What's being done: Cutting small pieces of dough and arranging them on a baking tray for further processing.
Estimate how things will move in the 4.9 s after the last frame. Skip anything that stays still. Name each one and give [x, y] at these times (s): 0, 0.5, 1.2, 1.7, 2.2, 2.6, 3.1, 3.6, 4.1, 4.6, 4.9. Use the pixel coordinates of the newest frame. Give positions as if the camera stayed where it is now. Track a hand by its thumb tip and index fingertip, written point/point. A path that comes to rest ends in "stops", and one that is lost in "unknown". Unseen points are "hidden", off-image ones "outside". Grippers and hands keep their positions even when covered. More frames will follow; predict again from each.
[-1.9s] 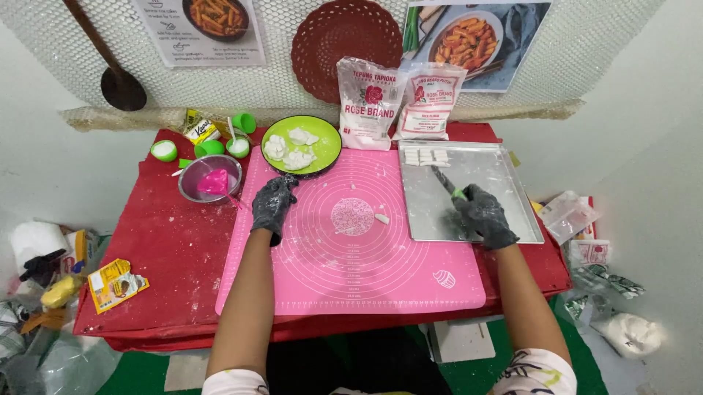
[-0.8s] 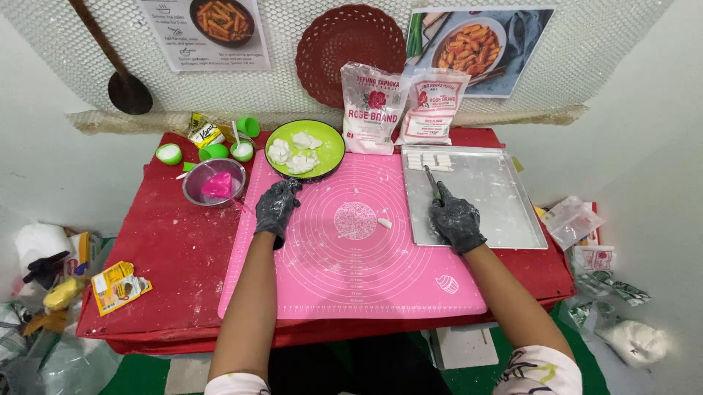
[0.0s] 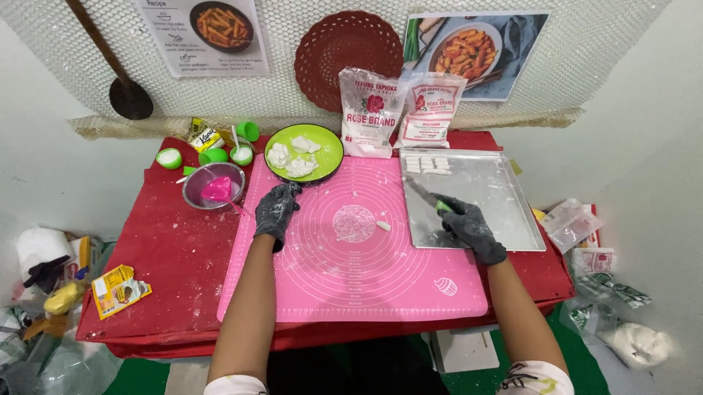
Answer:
knife with green handle: [432, 200] [402, 204] [455, 183] [435, 189] [436, 208] [437, 203] [441, 176] [437, 175] [435, 175] [435, 179] [439, 180]
right hand: [437, 211]/[437, 199] [414, 221]/[411, 211] [450, 196]/[458, 183] [442, 206]/[438, 185] [440, 199]/[442, 189] [449, 213]/[448, 205] [444, 187]/[446, 178] [444, 191]/[445, 183] [443, 193]/[442, 185] [441, 192]/[440, 186] [447, 194]/[446, 190]

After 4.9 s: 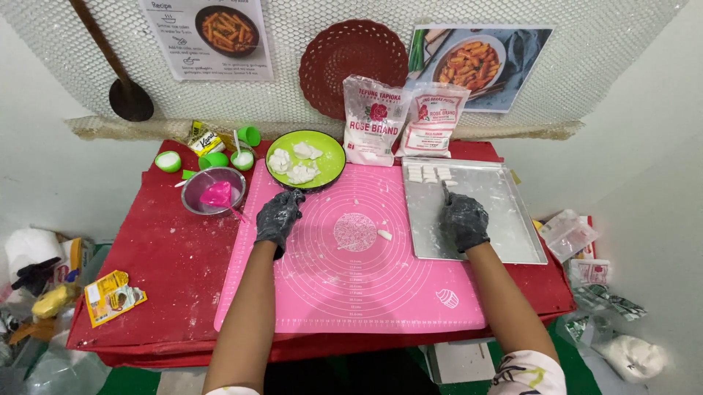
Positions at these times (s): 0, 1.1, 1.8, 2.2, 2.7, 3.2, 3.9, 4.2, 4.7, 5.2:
knife with green handle: [446, 193] hidden [464, 199] stops
right hand: [448, 205]/[446, 200] [471, 192]/[457, 194] [433, 183]/[435, 179] [433, 182]/[433, 177] [426, 181]/[436, 177] [436, 181]/[440, 179] [462, 183]/[463, 177] [460, 184]/[461, 182] [397, 190]/[395, 185] [383, 211]/[380, 209]

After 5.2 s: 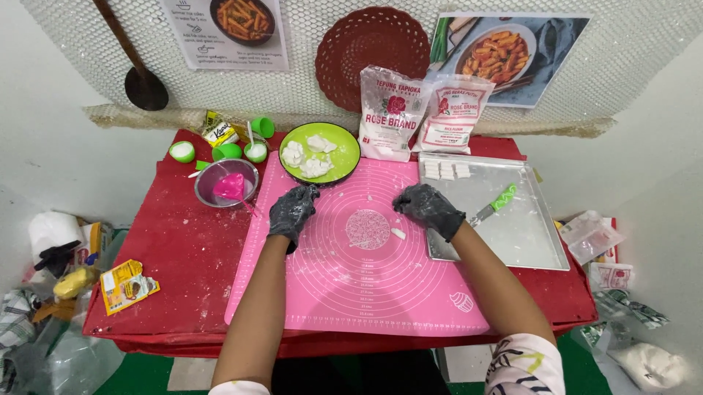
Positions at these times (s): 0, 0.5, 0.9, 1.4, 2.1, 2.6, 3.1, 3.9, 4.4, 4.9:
right hand: [396, 207]/[393, 205] [396, 217]/[394, 206] [376, 192]/[377, 186] [353, 190]/[357, 189] [358, 215]/[356, 216] [330, 253]/[319, 252] [376, 234]/[362, 237] [383, 242]/[370, 233] [384, 236]/[375, 222] [398, 182]/[397, 175]

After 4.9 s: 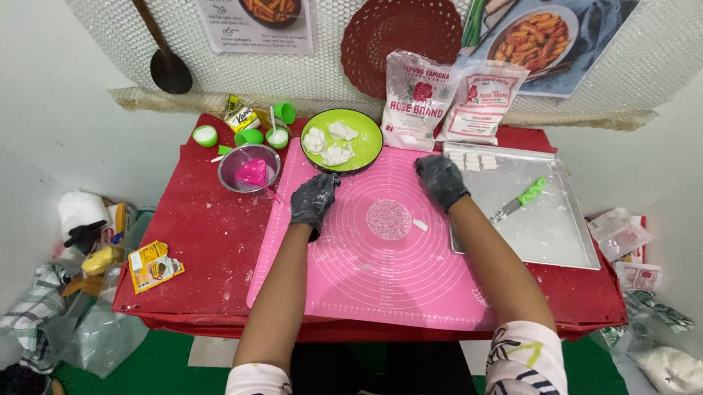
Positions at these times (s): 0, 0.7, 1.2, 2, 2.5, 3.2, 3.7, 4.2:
small white dough piece: [420, 225] [420, 225] [420, 225] [420, 225] [420, 225] [403, 202] [390, 185] hidden
thin white dough trimming: hidden [429, 173] [427, 199] hidden hidden hidden hidden hidden
left hand: [333, 178]/[330, 181] [334, 179]/[331, 182] [334, 179]/[330, 181] [335, 176]/[332, 183] [335, 177]/[332, 181] [335, 176]/[331, 180] [331, 180]/[328, 181] [307, 183]/[303, 179]
right hand: [419, 174]/[419, 166] [439, 174]/[420, 161] [426, 187]/[419, 174] [416, 206]/[403, 197] [419, 206]/[413, 194] [413, 227]/[413, 213] [383, 191]/[383, 176] [257, 168]/[258, 167]

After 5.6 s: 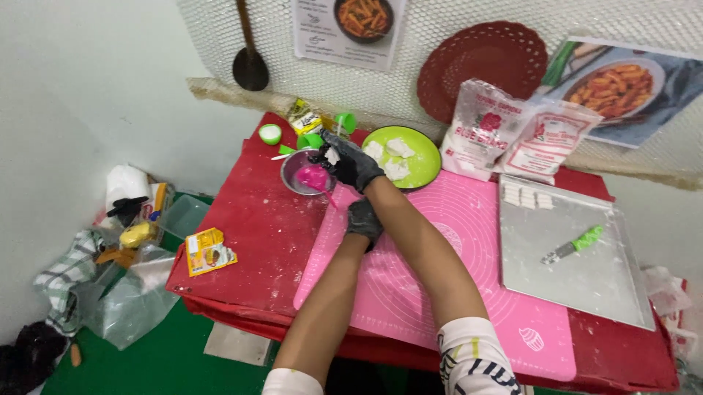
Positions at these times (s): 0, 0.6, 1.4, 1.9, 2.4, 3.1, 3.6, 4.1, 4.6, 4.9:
small white dough piece: [332, 157] [379, 178] [456, 213] [415, 221] hidden hidden [464, 206] [452, 221] [439, 237] [447, 246]
right hand: [327, 159]/[317, 148] [466, 159]/[458, 194] [465, 180]/[448, 209] [455, 184]/[435, 196] [476, 180]/[461, 194] [420, 210]/[422, 201] [480, 183]/[452, 191] [498, 172]/[486, 200] [432, 229]/[429, 222] [449, 223]/[440, 220]

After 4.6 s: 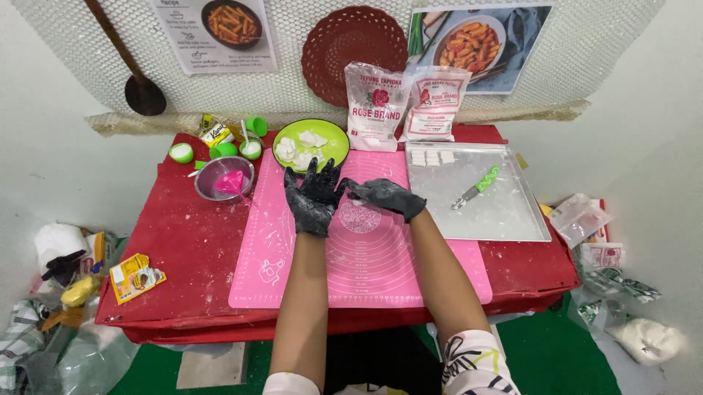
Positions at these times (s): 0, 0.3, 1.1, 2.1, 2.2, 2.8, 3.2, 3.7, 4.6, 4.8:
left hand: [287, 169]/[315, 159] [277, 170]/[303, 155] [269, 173]/[286, 153] stops
right hand: [345, 193]/[349, 191] [357, 184]/[353, 185] [347, 214]/[346, 184] [346, 241]/[347, 208] [350, 245]/[350, 212] [338, 163]/[351, 137] [335, 180]/[348, 155] [341, 246]/[342, 210] [332, 183]/[344, 154] [328, 220]/[336, 185]

